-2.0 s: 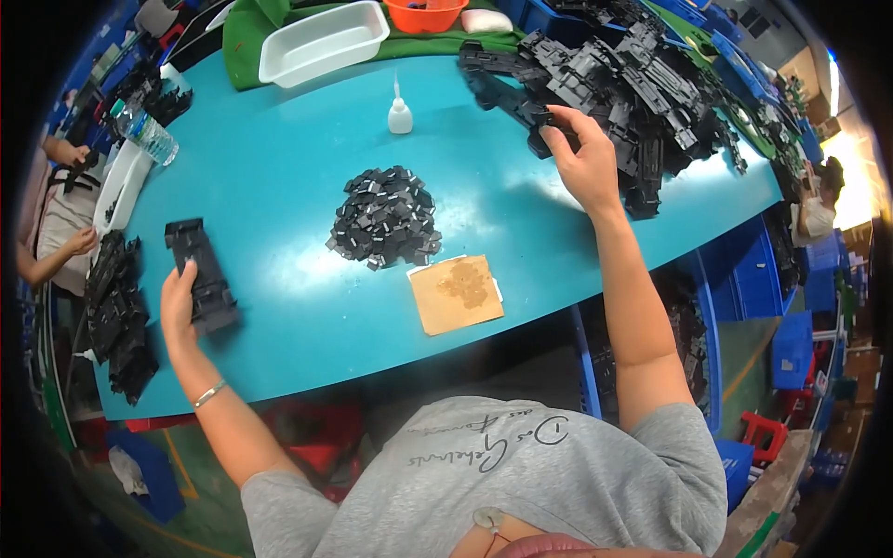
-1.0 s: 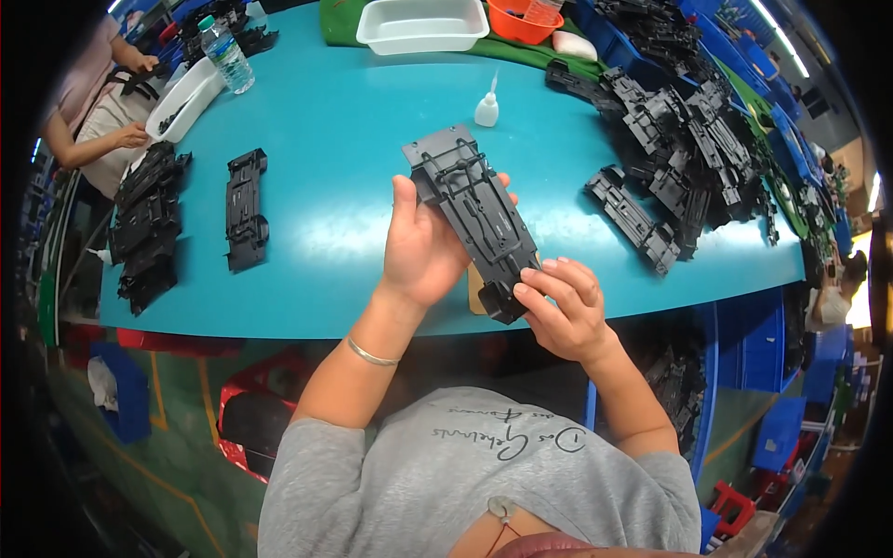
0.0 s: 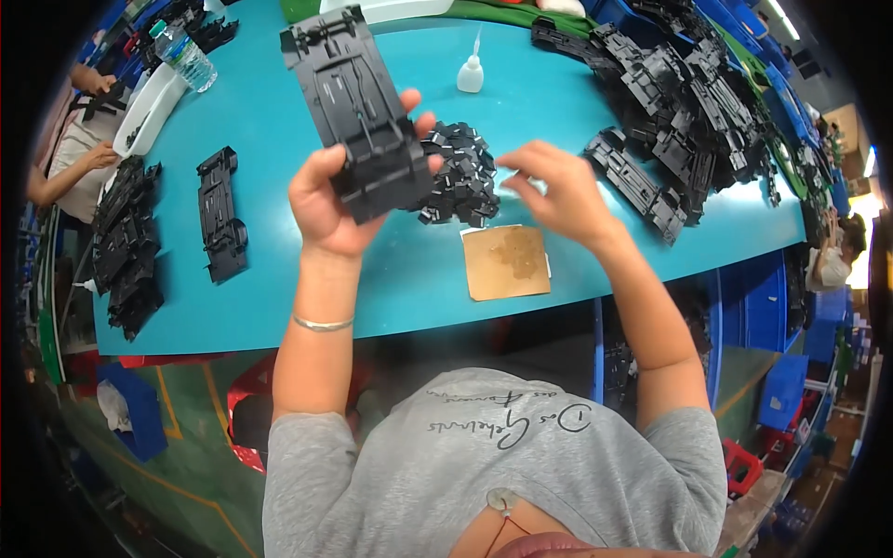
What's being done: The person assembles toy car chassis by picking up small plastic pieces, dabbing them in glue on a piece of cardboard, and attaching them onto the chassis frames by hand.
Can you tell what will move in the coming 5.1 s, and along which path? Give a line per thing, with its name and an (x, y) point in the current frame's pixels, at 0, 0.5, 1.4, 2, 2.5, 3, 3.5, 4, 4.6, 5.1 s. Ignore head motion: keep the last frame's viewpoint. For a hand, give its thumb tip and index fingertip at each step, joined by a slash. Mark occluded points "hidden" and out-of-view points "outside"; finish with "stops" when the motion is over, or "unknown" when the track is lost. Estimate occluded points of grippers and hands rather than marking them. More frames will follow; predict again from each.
black toy car chassis: (356, 114) (384, 105) (392, 109) (400, 117) (403, 119) (408, 116) (443, 118) (445, 119) (386, 112) (397, 109)
small black plastic piece: hidden (482, 208) (519, 197) (499, 256) (502, 256) (497, 234) (457, 217) (449, 217) hidden hidden
left hand: (333, 145)/(395, 90) (376, 134)/(412, 86) (379, 135)/(415, 86) (383, 134)/(419, 86) (385, 132)/(423, 87) (351, 113)/(438, 93) (397, 126)/(479, 116) (408, 133)/(475, 112) (346, 113)/(414, 88) (357, 114)/(422, 93)
right hand: (508, 185)/(500, 165) (485, 198)/(489, 192) (520, 191)/(512, 194) (516, 254)/(510, 253) (517, 251)/(514, 248) (515, 241)/(511, 234) (479, 218)/(468, 211) (476, 226)/(464, 212) (510, 188)/(508, 175) (517, 193)/(515, 191)

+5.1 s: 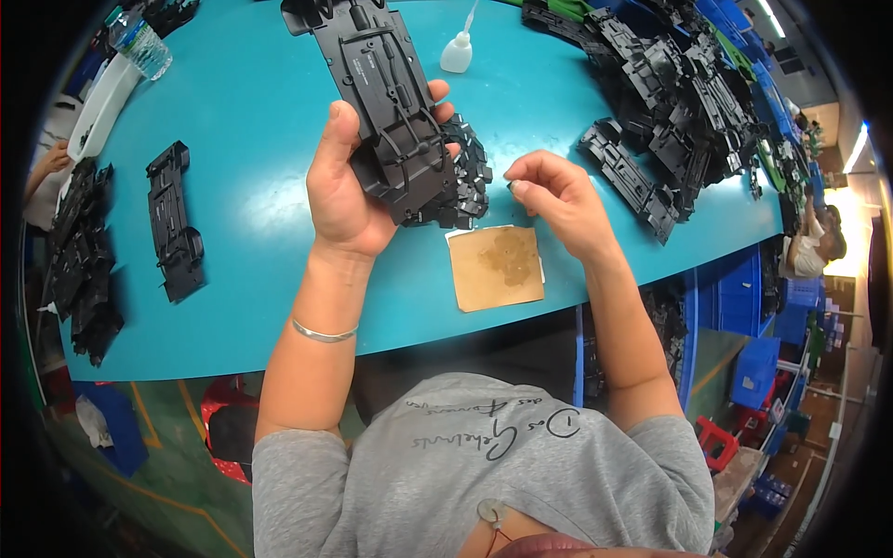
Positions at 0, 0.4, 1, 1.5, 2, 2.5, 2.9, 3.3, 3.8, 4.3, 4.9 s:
black toy car chassis: (380, 91) (381, 94) (391, 98) (390, 102) (394, 105) (410, 96) (411, 101) (417, 99) (426, 100) (426, 98) (188, 211)
small black plastic piece: (511, 186) (522, 218) (489, 254) (493, 258) (501, 245) (525, 186) (523, 188) (484, 196) (475, 197) hidden hidden
left hand: (331, 97)/(409, 71) (334, 95)/(409, 71) (337, 94)/(414, 70) (339, 92)/(422, 74) (339, 95)/(428, 77) (349, 101)/(448, 91) (354, 102)/(449, 90) (351, 106)/(454, 93) (359, 112)/(460, 97) (371, 122)/(452, 98) (171, 214)/(167, 191)
right hand: (510, 189)/(507, 186) (524, 212)/(515, 204) (515, 265)/(503, 250) (506, 250)/(506, 249) (517, 242)/(517, 242) (535, 184)/(522, 181) (532, 187)/(520, 184) (502, 206)/(503, 196) (495, 203)/(495, 197) (503, 198)/(508, 179) (626, 188)/(632, 176)

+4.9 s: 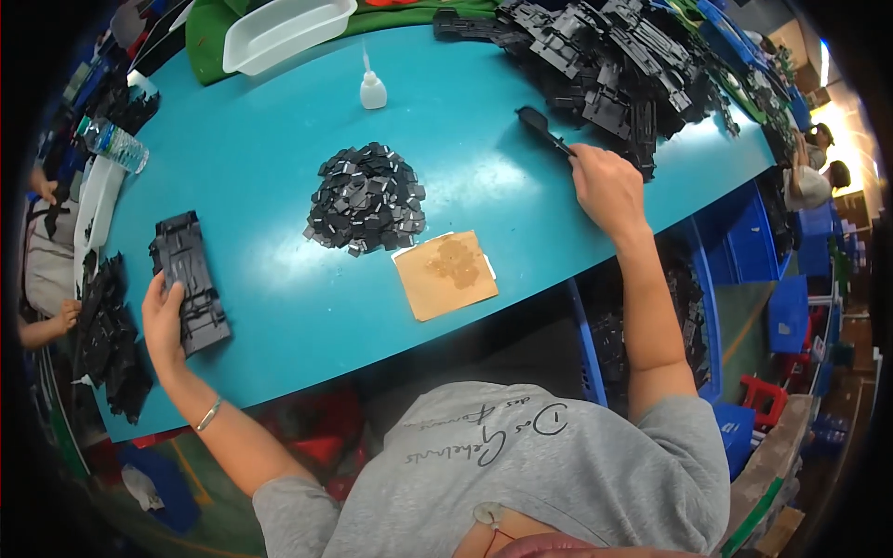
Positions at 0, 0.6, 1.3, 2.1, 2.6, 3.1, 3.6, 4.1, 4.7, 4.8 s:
black toy car chassis: (190, 279) (168, 287) stops
black toy car chassis: (561, 145) (407, 158) (280, 155) (282, 163) (293, 164) (300, 162) (336, 154) (353, 149) stops
small black plastic piece: hidden hidden (443, 193) (444, 262) (445, 265) (445, 265) (409, 244) (393, 242) stops
left hand: (176, 284)/(171, 265) (411, 179)/(426, 152) (273, 162)/(298, 124) (272, 157)/(296, 122) (283, 157)/(304, 121) (277, 154)/(311, 123) (304, 156)/(372, 133) (323, 160)/(389, 132) stops
right hand: (575, 165)/(578, 152) (452, 141)/(425, 140) (446, 199)/(449, 190) (468, 269)/(462, 261) (460, 261)/(455, 257) (462, 263)/(461, 258) (429, 243)/(421, 235) (417, 240)/(402, 234) (418, 251)/(400, 238) (418, 250)/(400, 238)

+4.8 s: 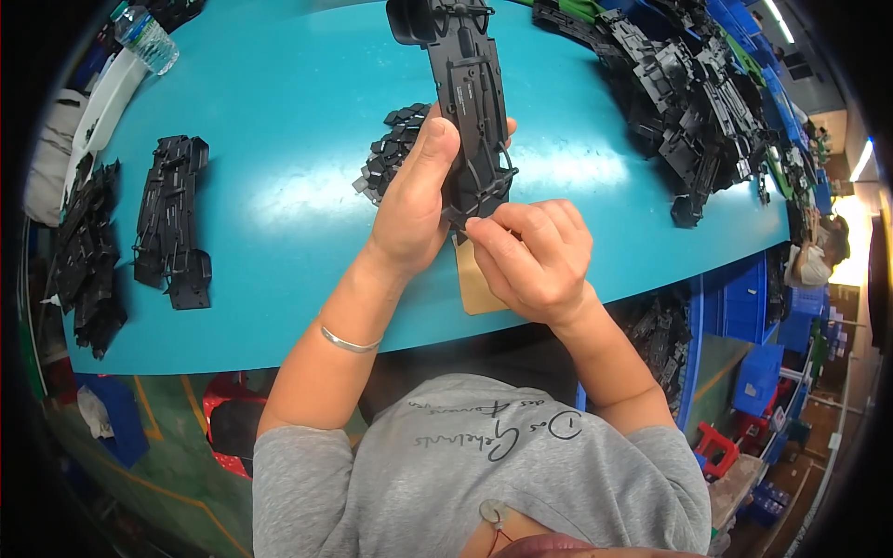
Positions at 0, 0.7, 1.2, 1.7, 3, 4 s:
black toy car chassis: (467, 109) (373, 84) (384, 86) (394, 87) (418, 99) (424, 99)
small black plastic piece: hidden (495, 141) (524, 144) (537, 192) (491, 262) (497, 256)
left hand: (429, 111)/(492, 104) (323, 87)/(400, 62) (341, 86)/(418, 70) (355, 85)/(430, 74) (368, 85)/(440, 72) (372, 83)/(451, 79)
right hand: (489, 238)/(480, 222) (500, 148)/(496, 131) (531, 134)/(532, 142) (542, 180)/(528, 188) (518, 268)/(506, 260) (520, 264)/(511, 255)

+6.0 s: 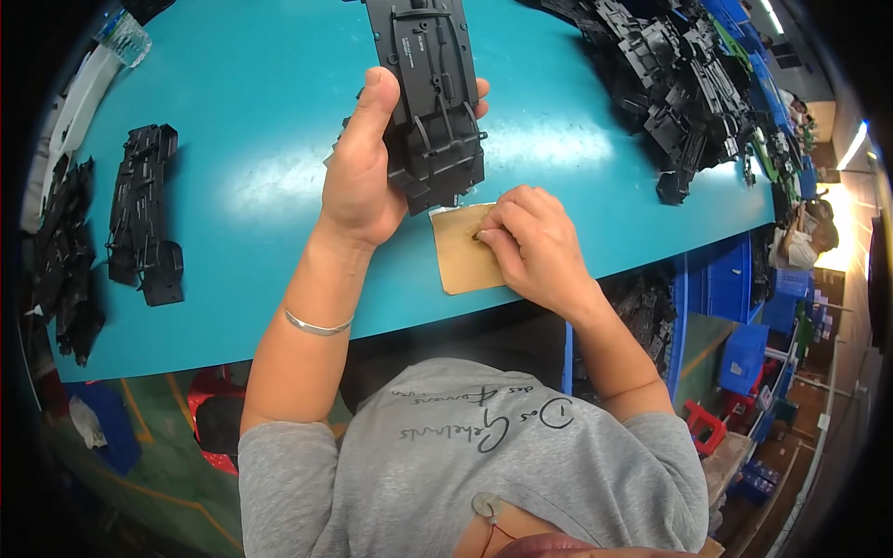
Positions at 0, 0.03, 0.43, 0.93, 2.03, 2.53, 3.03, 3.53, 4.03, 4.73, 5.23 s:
black toy car chassis: (426, 77) (424, 77) (431, 76) (443, 74) (466, 75) (279, 87) (152, 192) (114, 230) stops
black toy car chassis: (682, 160) (682, 160) (682, 160) (682, 160) (682, 160) (682, 160) (686, 162) (655, 169) (499, 118) (330, 87) (338, 98)
small black plastic piece: (477, 237) (477, 237) (517, 198) (499, 178) (491, 175) hidden hidden hidden hidden hidden hidden
small black plastic piece: hidden hidden hidden hidden hidden hidden hidden hidden hidden (470, 132) (488, 223)
left hand: (371, 61)/(459, 65) (371, 61)/(459, 65) (375, 65)/(463, 69) (361, 75)/(474, 74) (381, 102)/(486, 81) (258, 98)/(265, 84) (141, 197)/(128, 183) (201, 152)/(192, 109) (512, 143)/(521, 107) (271, 69)/(352, 32) (274, 71)/(347, 30)
right hand: (492, 231)/(498, 229) (493, 230)/(499, 229) (525, 202)/(533, 200) (505, 186)/(517, 184) (497, 187)/(506, 181) (645, 170)/(689, 156) (669, 176)/(700, 164) (650, 200)/(667, 172) (568, 176)/(513, 156) (479, 131)/(483, 126) (501, 214)/(488, 208)

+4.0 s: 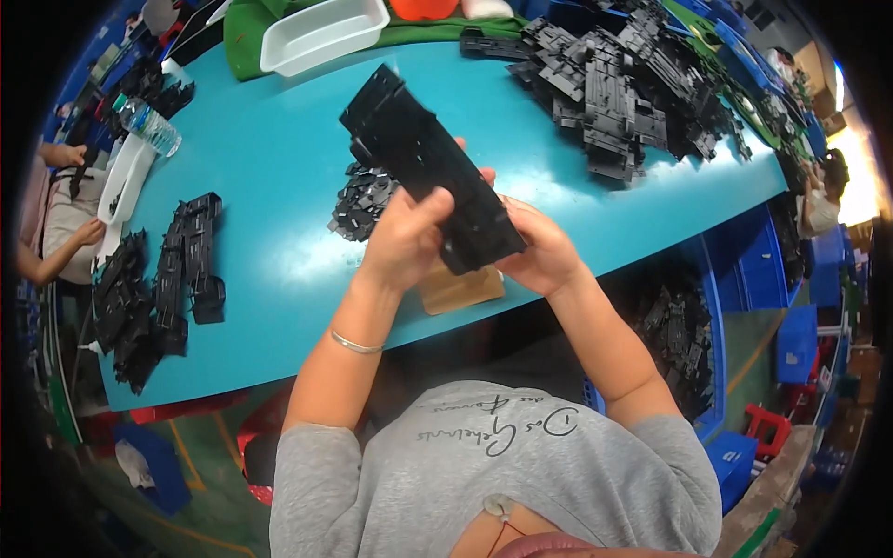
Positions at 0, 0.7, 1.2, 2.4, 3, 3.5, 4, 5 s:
black toy car chassis: (433, 170) (315, 173) (324, 180) (338, 189) (336, 189) (334, 190) (335, 185) (352, 161)
small black plastic piece: hidden (444, 185) (463, 256) (460, 268) (466, 272) (462, 273) (460, 274) (489, 222)
left hand: (440, 186)/(459, 155) (275, 165)/(326, 129) (277, 167)/(323, 128) (279, 158)/(331, 125) unknown
right hand: (510, 200)/(466, 196) (451, 182)/(454, 177) (474, 247)/(461, 244) (468, 261)/(471, 259) (483, 275)/(474, 272) (486, 275)/(470, 272) (473, 265)/(471, 266) (497, 218)/(490, 224)

